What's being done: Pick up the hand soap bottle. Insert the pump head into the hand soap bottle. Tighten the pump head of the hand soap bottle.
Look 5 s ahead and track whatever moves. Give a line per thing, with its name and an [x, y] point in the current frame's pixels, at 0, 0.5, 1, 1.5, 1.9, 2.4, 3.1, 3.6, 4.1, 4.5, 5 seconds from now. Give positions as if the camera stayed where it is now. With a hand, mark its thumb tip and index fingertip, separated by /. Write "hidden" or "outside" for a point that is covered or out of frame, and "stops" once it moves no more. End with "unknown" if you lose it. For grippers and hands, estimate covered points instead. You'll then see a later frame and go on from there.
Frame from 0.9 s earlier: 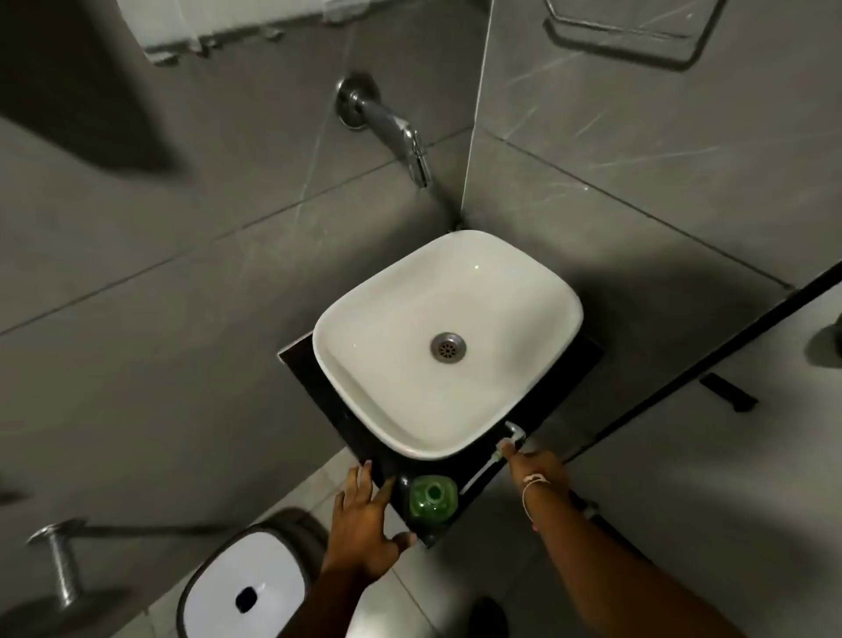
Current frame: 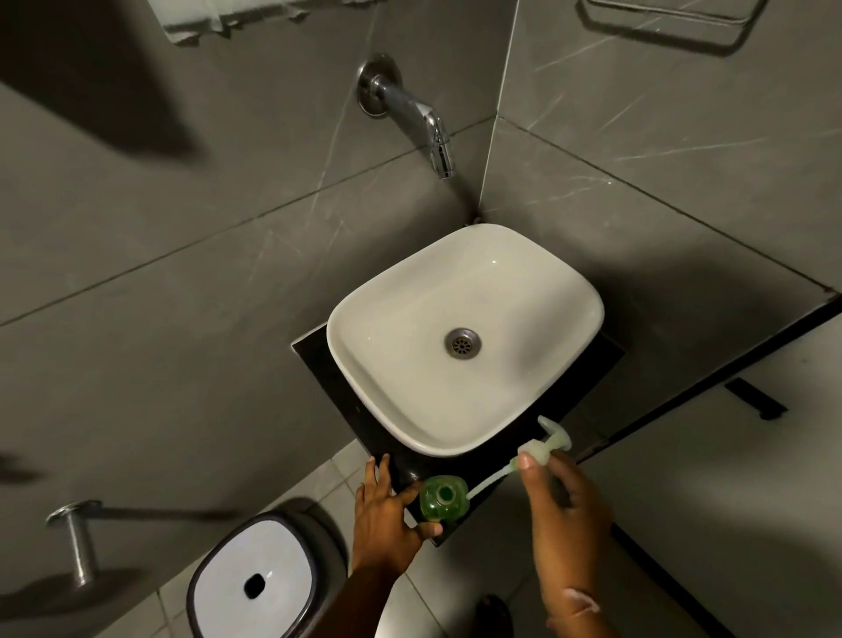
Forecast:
white soap pump head with tube: [537, 451] [459, 480] [444, 487] [449, 488] stops
right hand: [524, 455]/[523, 456] [450, 498]/[465, 468] [429, 506]/[444, 475] [420, 503]/[456, 490] [418, 502]/[457, 496] [417, 503]/[450, 484] [414, 504]/[451, 491] [422, 509]/[444, 481] [430, 509]/[441, 476] [429, 510]/[439, 472] [421, 507]/[457, 498]

